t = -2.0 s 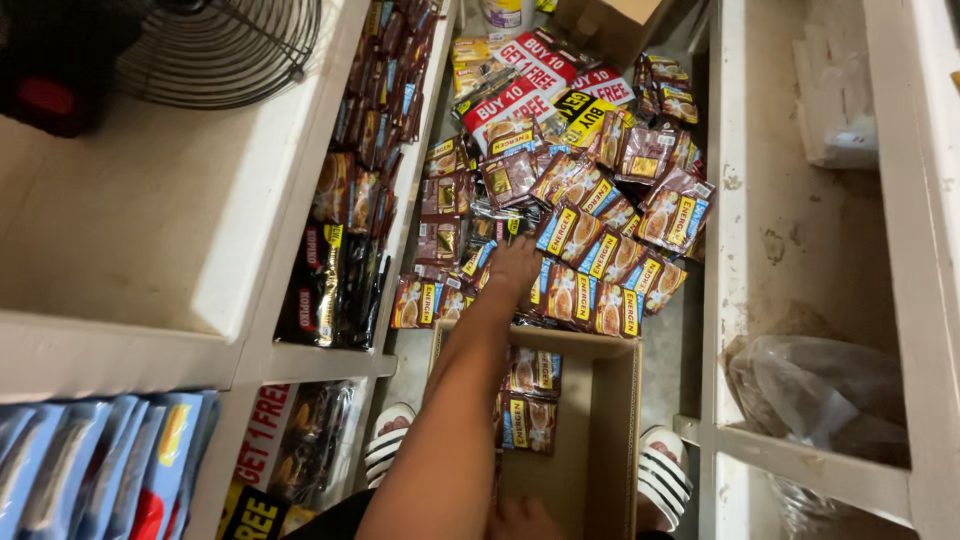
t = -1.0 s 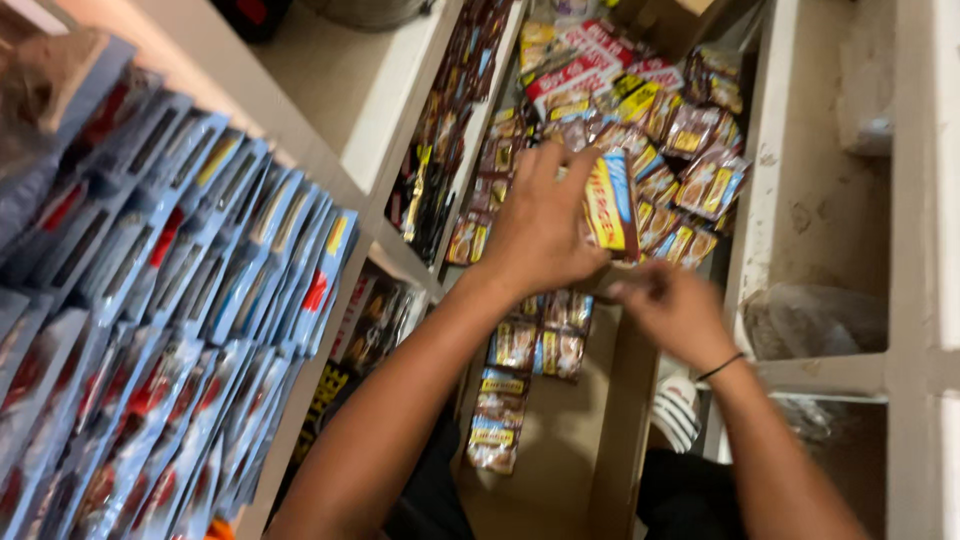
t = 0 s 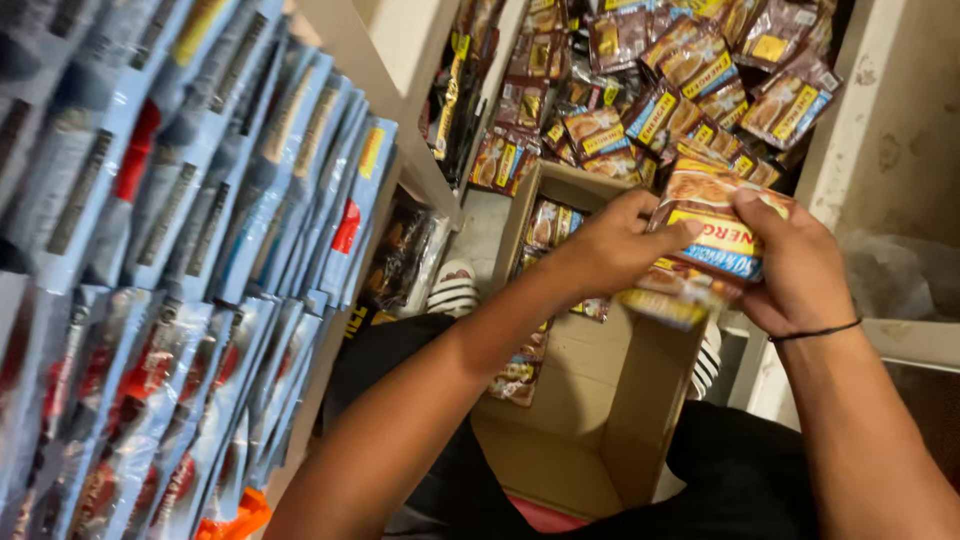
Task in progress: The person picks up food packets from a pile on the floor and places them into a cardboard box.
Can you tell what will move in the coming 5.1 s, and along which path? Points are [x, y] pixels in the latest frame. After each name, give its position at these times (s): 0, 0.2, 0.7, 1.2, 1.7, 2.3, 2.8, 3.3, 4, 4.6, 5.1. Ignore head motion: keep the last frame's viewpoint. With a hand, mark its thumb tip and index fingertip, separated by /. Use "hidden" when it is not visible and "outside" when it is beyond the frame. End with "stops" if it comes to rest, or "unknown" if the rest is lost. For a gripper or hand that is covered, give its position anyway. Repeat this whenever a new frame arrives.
strip of brown Energen sachets: [708, 237] [697, 256] [688, 257] [700, 261] [695, 262] [690, 281] [649, 287] [656, 232] [735, 312] [733, 268] [643, 246]
left hand: [689, 228]/[679, 231] [685, 247]/[675, 235] [663, 232]/[664, 220] [678, 239]/[677, 233] [670, 242]/[671, 229] [669, 223]/[665, 232] [638, 180]/[672, 207] [637, 193]/[657, 149] [680, 328]/[746, 242] [661, 191]/[728, 246] [583, 138]/[645, 144]
right hand: [744, 196]/[723, 189] [740, 229]/[711, 220] [740, 253]/[721, 238] [741, 256]/[730, 235] [746, 255]/[730, 238] [741, 258]/[718, 238] [695, 306]/[679, 261] [665, 316]/[652, 275] [926, 229]/[792, 212] outside/[767, 186] [802, 237]/[682, 224]

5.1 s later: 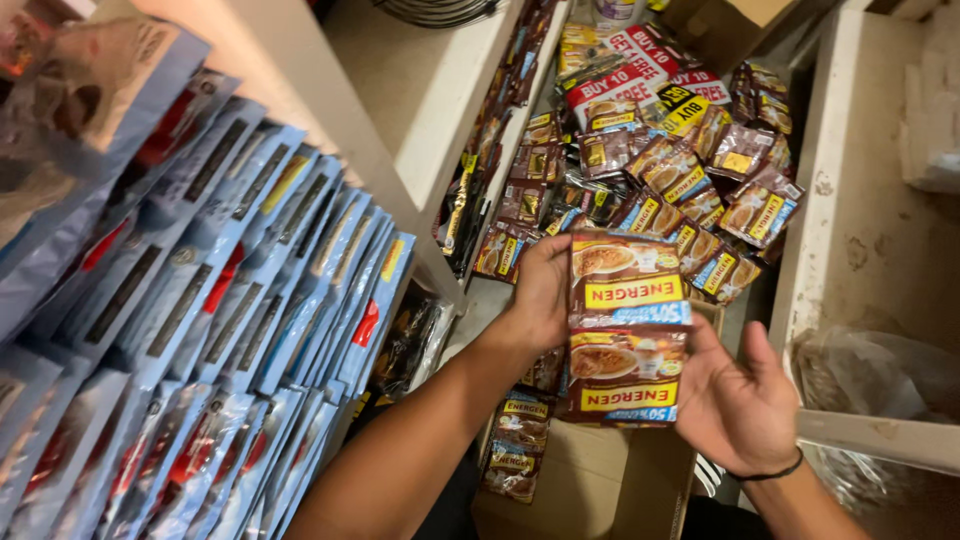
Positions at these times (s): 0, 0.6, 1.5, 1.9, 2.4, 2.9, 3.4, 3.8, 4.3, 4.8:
strip of brown Energen sachets: [627, 326] [659, 348] [684, 353] [618, 338] [654, 362] [702, 366] [628, 321] [607, 304] [600, 287] [658, 347]
left hand: [570, 233]/[623, 239] [588, 261]/[671, 306] [597, 271]/[662, 314] [574, 221]/[637, 264] [607, 284]/[674, 321] [646, 314]/[702, 351] [577, 232]/[636, 251] [565, 205]/[626, 213] [545, 204]/[601, 209] [626, 282]/[662, 277]
right hand: [757, 321]/[658, 307] [752, 320]/[653, 313] [859, 333]/[687, 313] [732, 326]/[614, 343] [749, 309]/[644, 316] [858, 316]/[719, 296] [718, 367]/[650, 358] [620, 404]/[599, 386] [644, 387]/[674, 321] [691, 358]/[713, 331]

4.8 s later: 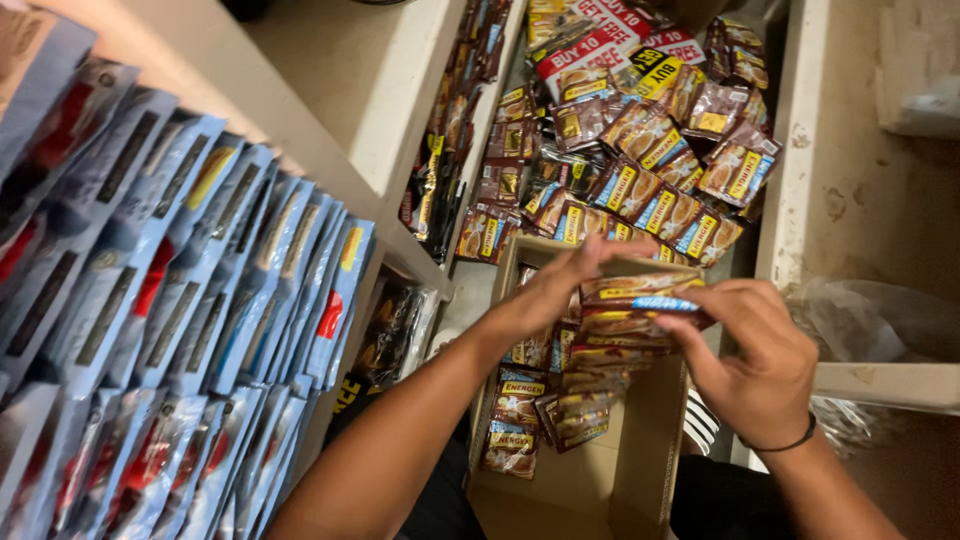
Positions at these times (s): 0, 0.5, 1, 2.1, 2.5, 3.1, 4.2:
strip of brown Energen sachets: [633, 312] [689, 288] [625, 269] [680, 325] [651, 320] [653, 288] [799, 262]
left hand: [596, 249]/[637, 241] [665, 321]/[673, 277] [613, 251]/[623, 235] [629, 314]/[648, 318] [614, 259]/[653, 277] [641, 281]/[662, 263] [604, 243]/[646, 274]
right hand: [666, 320]/[685, 291] [714, 288]/[774, 240] [626, 321]/[622, 296] [746, 304]/[759, 262] [699, 350]/[668, 326] [681, 301]/[743, 223] [839, 274]/[809, 258]

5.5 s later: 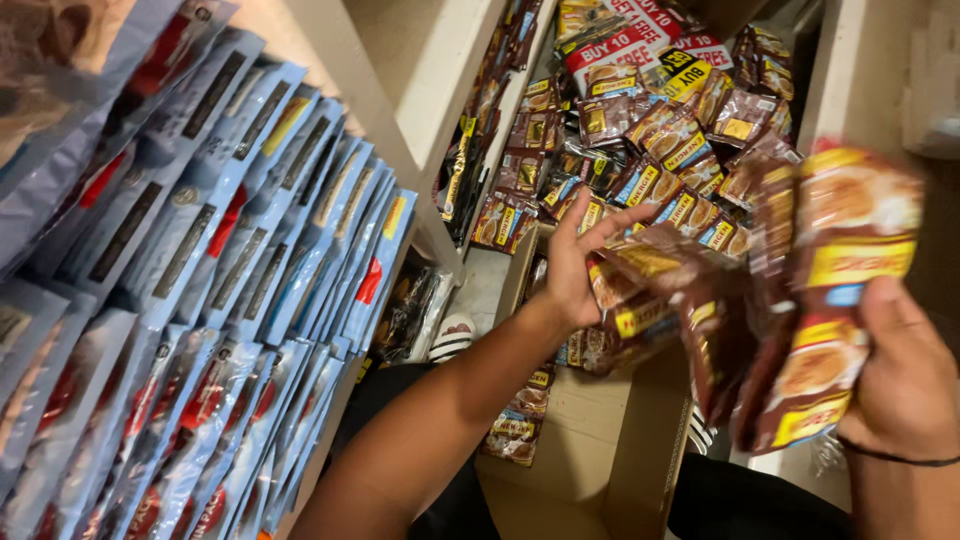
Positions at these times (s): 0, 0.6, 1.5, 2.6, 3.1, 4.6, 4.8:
strip of brown Energen sachets: [802, 300] [717, 315] [780, 321] [719, 297] [707, 287] [629, 337] [598, 396]
left hand: [581, 191]/[655, 210] [592, 180]/[656, 199] [639, 325]/[661, 370] [658, 220]/[726, 246] [697, 254]/[716, 245] [631, 309]/[606, 237] [619, 317]/[609, 268]
right hand: [893, 288]/[829, 270] [739, 317]/[721, 287] outside [743, 292]/[742, 257] [724, 296]/[763, 240] [642, 331]/[639, 325] [607, 391]/[610, 389]

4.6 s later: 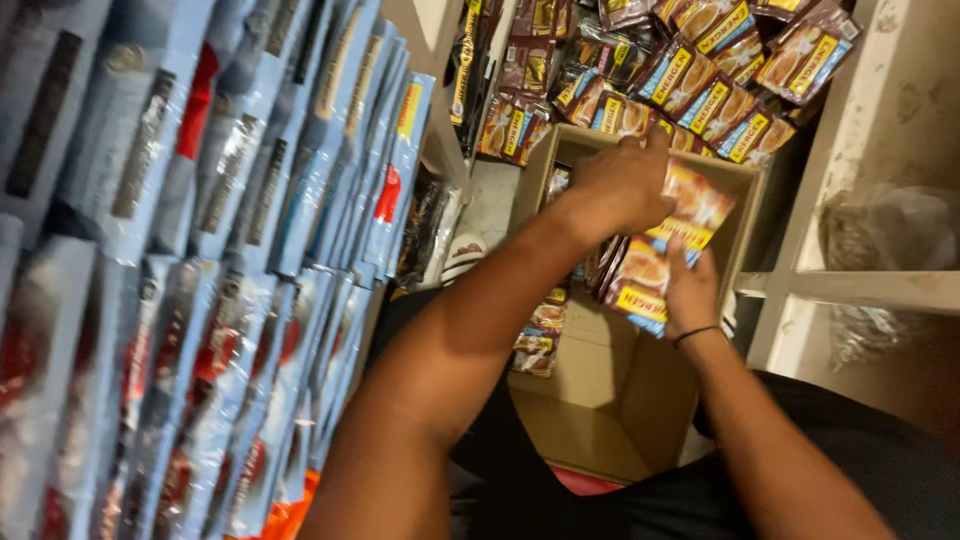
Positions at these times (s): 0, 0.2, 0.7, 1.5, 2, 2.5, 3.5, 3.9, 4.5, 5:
strip of brown Energen sachets: [665, 247] [621, 310] [593, 333] [580, 346] [590, 339] [582, 341] [582, 336] [591, 303] [584, 326] [584, 326]
strip of brown Energen sachets: [713, 105] [713, 105] [713, 105] [713, 105] [713, 105] [713, 105] [713, 105] [713, 105] [713, 105] [790, 61]
left hand: [674, 215]/[647, 132] [659, 225]/[649, 168] [643, 231]/[635, 193] [652, 257]/[648, 220] [636, 253]/[649, 219] [640, 250]/[647, 228] [645, 250]/[644, 225] [607, 231]/[615, 215] [660, 104]/[657, 96] [678, 104]/[659, 75]
right hand: [677, 240]/[673, 233] [630, 304]/[633, 302] [596, 320]/[605, 313] [585, 326]/[605, 324] [598, 336]/[578, 345] [523, 333]/[510, 335] [577, 347]/[568, 342] [559, 331]/[559, 337] [564, 399]/[556, 369] [570, 345]/[564, 322]

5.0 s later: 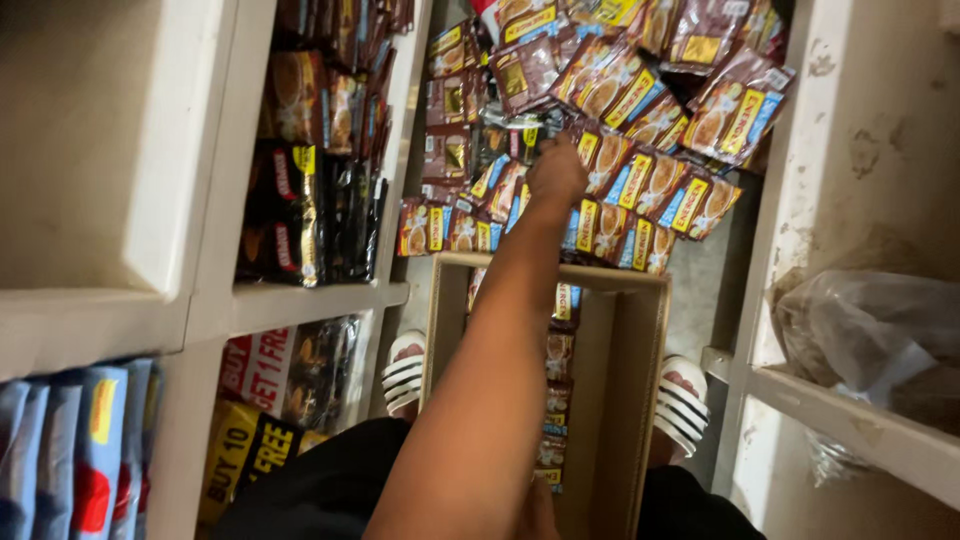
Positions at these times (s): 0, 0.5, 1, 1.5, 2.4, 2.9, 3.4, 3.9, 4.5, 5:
strip of brown Energen sachets: [648, 177] [648, 181] [658, 198] [626, 244] [504, 321] [531, 339] [610, 382] [573, 387] [636, 402] [527, 368]
left hand: [587, 170]/[561, 141] [603, 186]/[593, 157] [608, 200]/[601, 175] [577, 235]/[563, 225] [457, 379]/[448, 375] [491, 407]/[493, 388] [510, 318]/[555, 308] [551, 318]/[580, 306] [522, 338]/[602, 362] [476, 286]/[543, 291]
right hand: [486, 511]/[484, 473] [491, 506]/[485, 467] [495, 481]/[506, 441] [473, 495]/[485, 432] [508, 396]/[533, 362] [562, 381]/[557, 367] [683, 401]/[659, 372] [648, 411]/[603, 370] [729, 389]/[697, 332] [639, 402]/[520, 406]

